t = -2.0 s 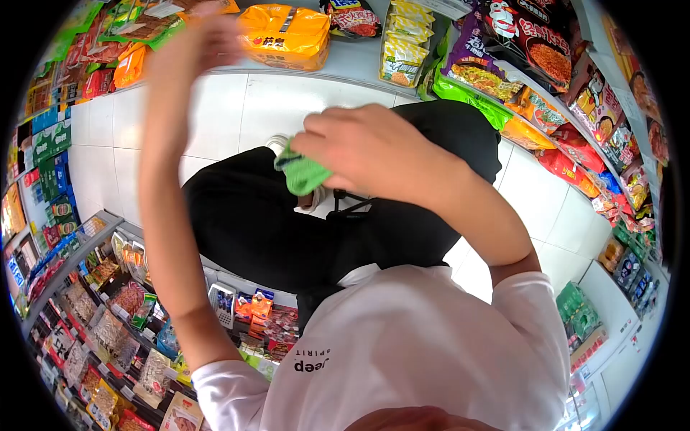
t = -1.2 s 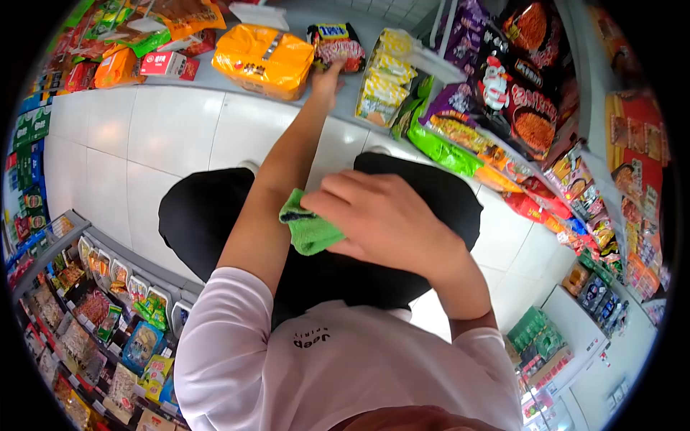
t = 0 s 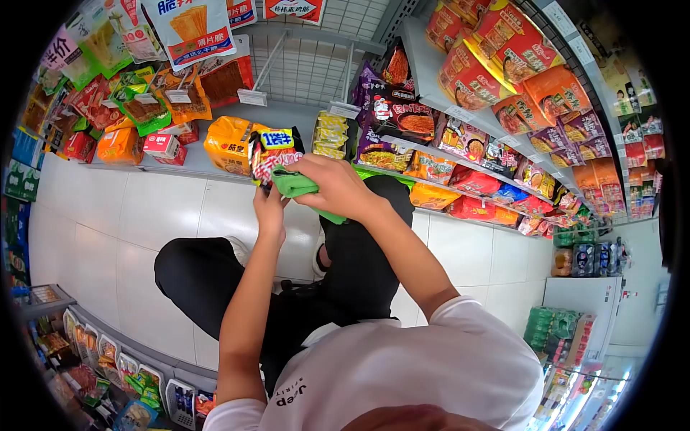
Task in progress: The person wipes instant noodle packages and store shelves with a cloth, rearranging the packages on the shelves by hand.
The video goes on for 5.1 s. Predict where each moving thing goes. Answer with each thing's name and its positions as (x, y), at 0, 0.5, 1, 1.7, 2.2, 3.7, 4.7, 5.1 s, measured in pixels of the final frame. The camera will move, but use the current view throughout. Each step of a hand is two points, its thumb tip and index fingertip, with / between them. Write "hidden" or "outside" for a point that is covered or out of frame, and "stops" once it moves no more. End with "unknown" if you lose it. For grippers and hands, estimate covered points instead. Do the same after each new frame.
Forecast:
green cleaning cloth: (299, 186) (343, 159) (331, 181) (336, 176) (366, 170) (326, 182) (302, 195) (308, 194)
black and red noodle packet with yellow label: (275, 153) (276, 131) (247, 149) (285, 158) (284, 156) (294, 161) (306, 159) (309, 159)
left hand: (280, 179)/(278, 175) (269, 172)/(264, 158) (223, 199)/(225, 174) (265, 199)/(254, 186) (268, 201)/(257, 180) (299, 207)/(290, 195) (283, 207)/(276, 191) (277, 209)/(273, 195)
right hand: (299, 197)/(290, 169) (328, 159)/(352, 132) (316, 188)/(333, 156) (322, 186)/(341, 154) (367, 163)/(380, 147) (314, 190)/(322, 161) (301, 212)/(308, 181) (307, 212)/(313, 176)

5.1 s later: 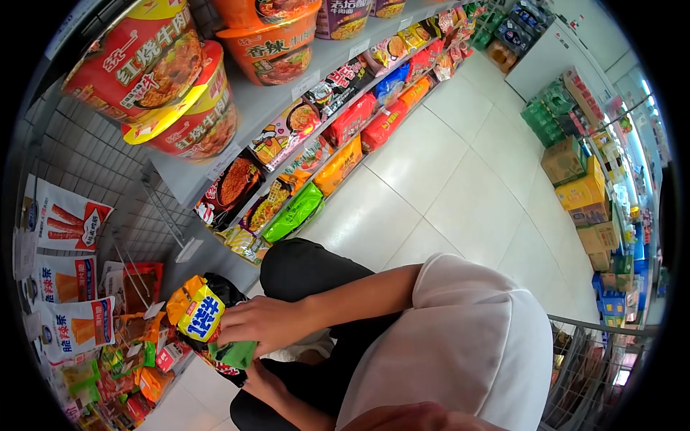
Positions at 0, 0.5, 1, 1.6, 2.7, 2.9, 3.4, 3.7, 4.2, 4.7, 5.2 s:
green cleaning cloth: (235, 352) (299, 362) (374, 302) (362, 316) (513, 156) (497, 153) (482, 103) (496, 90) (494, 105) (494, 85) (472, 70)
black and red noodle packet with yellow label: (211, 323) (237, 346) (275, 324) (192, 369) (416, 198) (396, 177) (398, 136) (435, 109) (454, 124) (473, 101) (447, 85)
left hand: (242, 359)/(234, 346) (268, 380)/(262, 359) (295, 356)/(284, 332) (215, 385)/(211, 368) (441, 236)/(419, 218) (430, 218)/(408, 204) (425, 155)/(405, 156) (447, 117)/(427, 118) (465, 127)/(448, 127) (486, 115)/(478, 110) (459, 99)/(447, 97)
right hand: (250, 357)/(222, 342) (308, 365)/(283, 354) (377, 318)/(367, 290) (376, 313)/(359, 298) (514, 169)/(510, 143) (499, 165)/(493, 139) (482, 111)/(471, 91) (494, 97)/(489, 81) (499, 115)/(490, 102) (493, 89)/(490, 75) (466, 64)/(461, 55)

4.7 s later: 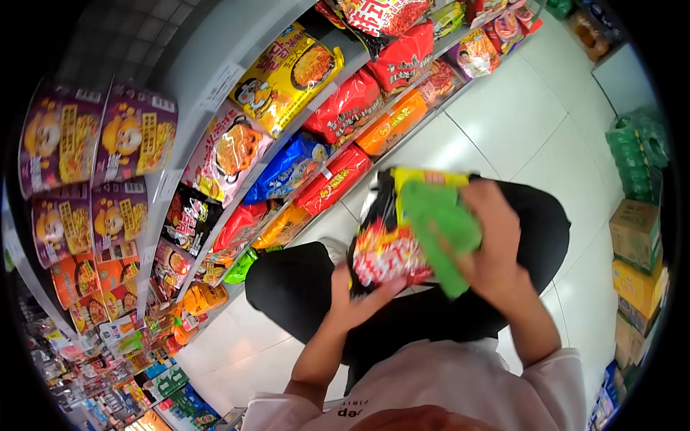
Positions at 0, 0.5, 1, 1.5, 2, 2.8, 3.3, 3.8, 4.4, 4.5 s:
green cleaning cloth: (441, 228) (356, 204) (358, 212) (391, 180) (425, 171) (405, 191) stops
black and red noodle packet with yellow label: (401, 230) (316, 219) (305, 214) (327, 195) (369, 187) (381, 185) (378, 189) (377, 187) (371, 190) (371, 190)
yellow Buldak noodle packet: (287, 79) (287, 79) (287, 79) (287, 79) (287, 79) (297, 62) (292, 76) (296, 70) stops
left hand: (399, 279)/(394, 259) (311, 267)/(320, 236) (311, 266)/(311, 229) (354, 250)/(342, 218) (289, 219)/(296, 211) (317, 103)/(274, 36) (309, 61)/(260, 40) (309, 42)/(269, 31) (303, 44)/(263, 18) (302, 45)/(263, 18)
right hand: (436, 233)/(443, 194) (331, 195)/(339, 154) (336, 219)/(339, 178) (359, 174)/(372, 132) (395, 153)/(412, 128) (405, 197)/(410, 152) (401, 203)/(407, 155) stops

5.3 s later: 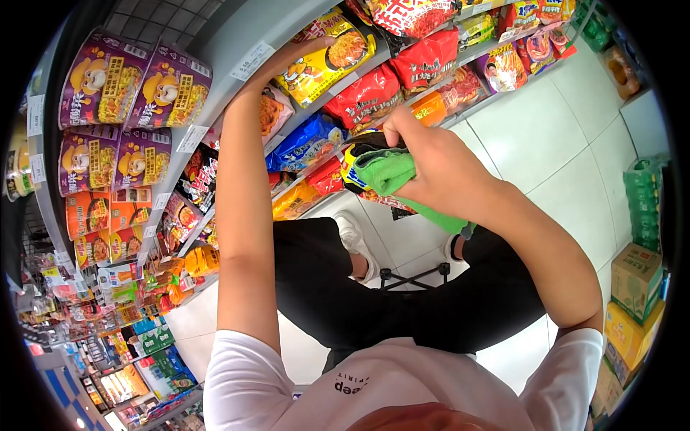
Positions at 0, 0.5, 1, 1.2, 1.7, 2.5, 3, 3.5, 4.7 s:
green cleaning cloth: (395, 177) (394, 176) (396, 175) (397, 175) (402, 172) (406, 174) (412, 179) (425, 180) (422, 187)
black and red noodle packet with yellow label: (367, 172) (367, 171) (372, 167) (373, 167) (379, 168) (379, 178) (381, 188) (407, 193) (390, 196)
yellow Buldak noodle packet: (326, 58) (323, 57) (325, 57) (324, 58) (327, 58) (329, 50) (333, 82) (332, 167) outside
left hand: (331, 45)/(300, 17) (328, 43)/(296, 17) (334, 42)/(303, 31) (333, 41)/(302, 34) (325, 35)/(282, 19) (342, 85)/(302, 31) (331, 131)/(288, 65) (319, 233)/(282, 155) (263, 29)/(226, 13)
right hand: (391, 183)/(399, 141) (398, 184)/(399, 140) (397, 181)/(401, 138) (400, 182)/(402, 138) (401, 178)/(408, 135) (397, 178)/(407, 135) (405, 183)/(409, 141) (413, 177)/(416, 139) (407, 183)/(409, 145)

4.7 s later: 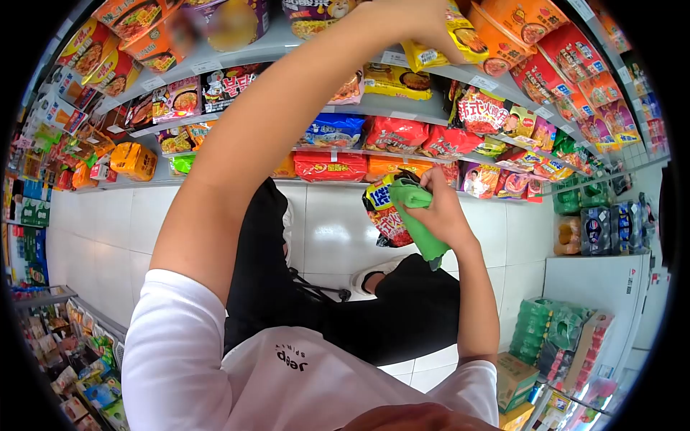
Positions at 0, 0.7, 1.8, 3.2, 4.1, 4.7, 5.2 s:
green cleaning cloth: (415, 215) (414, 213) (414, 210) (416, 213) (463, 188) (450, 199) (436, 196)
black and red noodle packet with yellow label: (388, 208) (400, 213) (416, 216) (419, 214) (406, 139) (388, 61) (379, 46)
yellow Buldak noodle packet: (444, 39) (435, 56) stops
yellow Buldak noodle packet: (397, 82) (397, 82) (441, 106) (458, 27) (425, 25) stops
left hand: (451, 68)/(426, 23) (424, 121)/(432, 113) (427, 119)/(438, 101) (460, 33)/(454, 11) (380, 117)/(378, 116) (385, 39)/(390, 48) (382, 21)/(388, 22)
right hand: (406, 207)/(425, 185) (410, 212)/(426, 187) (414, 213)/(429, 189) (415, 212)/(431, 189) (467, 165)/(476, 167) (446, 203)/(459, 190) (433, 199)/(449, 187)

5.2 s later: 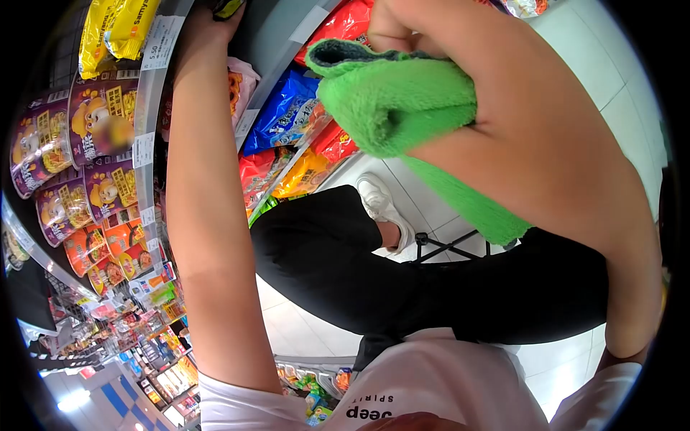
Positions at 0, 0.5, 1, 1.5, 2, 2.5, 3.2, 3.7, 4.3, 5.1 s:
green cleaning cloth: (404, 119) (392, 110) (399, 125) (410, 132) (414, 132) (416, 132) (431, 53) hidden (544, 105) (519, 93)
black and red noodle packet with yellow label: (226, 8) (240, 5) outside outside stops
yellow Buldak noodle packet: (133, 26) (133, 26) (133, 26) (133, 26) (133, 26) (133, 26) hidden hidden (430, 240) (479, 240)
yellow Buldak noodle packet: (97, 37) (97, 37) (97, 37) (97, 37) (97, 37) (97, 37) hidden hidden (304, 142) (347, 156)
left hand: (190, 3)/outside outside outside (280, 21)/outside unknown
right hand: (407, 132)/(415, 67) (391, 116)/(399, 55) (402, 124)/(398, 67) (402, 142)/(385, 75) (400, 132)/(387, 69) (405, 129)/(391, 63) (365, 39)/outside unknown

